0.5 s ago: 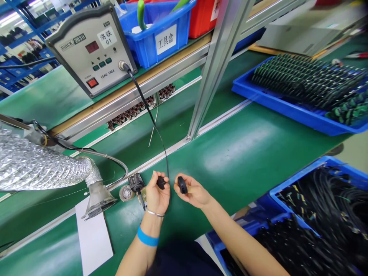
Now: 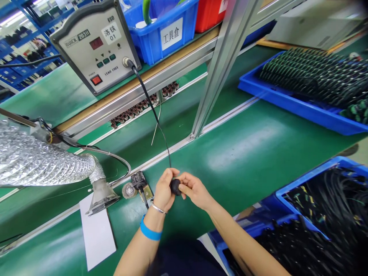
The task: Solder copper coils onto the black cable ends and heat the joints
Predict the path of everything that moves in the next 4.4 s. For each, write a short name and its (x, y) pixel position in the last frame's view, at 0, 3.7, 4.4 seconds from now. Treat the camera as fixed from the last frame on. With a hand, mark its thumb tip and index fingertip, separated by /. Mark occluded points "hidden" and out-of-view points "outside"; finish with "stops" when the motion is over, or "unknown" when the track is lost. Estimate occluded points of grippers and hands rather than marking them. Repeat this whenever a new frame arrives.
left hand: (171, 169)/(176, 174) (168, 266)/(170, 267) outside
right hand: (177, 185)/(177, 185) (191, 195)/(193, 189) outside

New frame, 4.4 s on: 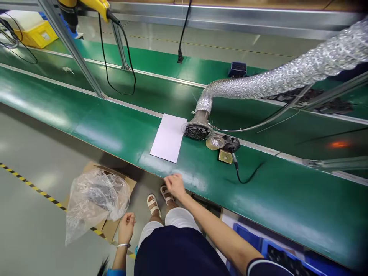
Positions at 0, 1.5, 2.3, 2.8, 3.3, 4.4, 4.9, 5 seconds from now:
light green cloth: hidden (147, 154) (141, 170) (158, 175) (186, 181) hidden (185, 147) (194, 158)
left hand: (135, 213)/(135, 216) (119, 192)/(120, 193) (139, 169)/(140, 166) unknown
right hand: (167, 179)/(165, 179) (150, 156)/(150, 155) (141, 171)/(146, 169) unknown

